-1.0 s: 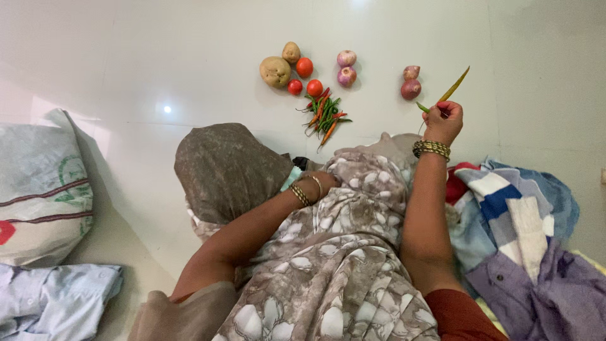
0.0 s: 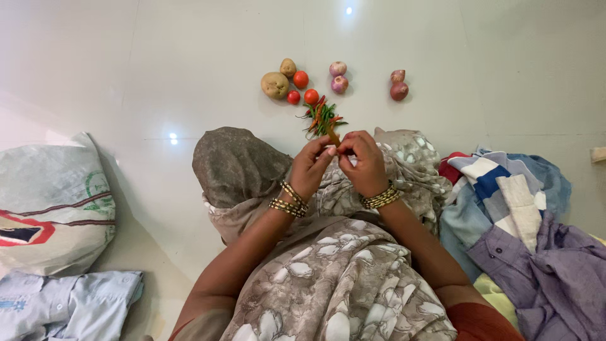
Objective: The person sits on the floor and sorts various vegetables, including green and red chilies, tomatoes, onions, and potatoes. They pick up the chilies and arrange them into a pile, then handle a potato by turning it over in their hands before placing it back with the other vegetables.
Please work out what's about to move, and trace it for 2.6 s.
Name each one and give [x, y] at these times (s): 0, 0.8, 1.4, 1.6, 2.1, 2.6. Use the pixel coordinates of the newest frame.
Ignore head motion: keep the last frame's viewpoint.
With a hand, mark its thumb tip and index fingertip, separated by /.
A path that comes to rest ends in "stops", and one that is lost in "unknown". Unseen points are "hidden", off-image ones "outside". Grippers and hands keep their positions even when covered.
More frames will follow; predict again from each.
long olive-orange chili: [333, 138] [304, 131] [312, 129] [307, 130] [305, 123] [314, 95]
small green chili: hidden hidden hidden [340, 135] [342, 129] [338, 94]
left hand: [333, 150]/[335, 137] [309, 132]/[316, 132] [312, 130]/[317, 126] [310, 130]/[316, 130] [310, 127]/[316, 123] [316, 115]/[319, 108]
right hand: [341, 152]/[344, 146] [336, 149]/[336, 144] [342, 141]/[342, 130] [344, 140]/[342, 130] [340, 136]/[338, 134] [334, 101]/[336, 96]

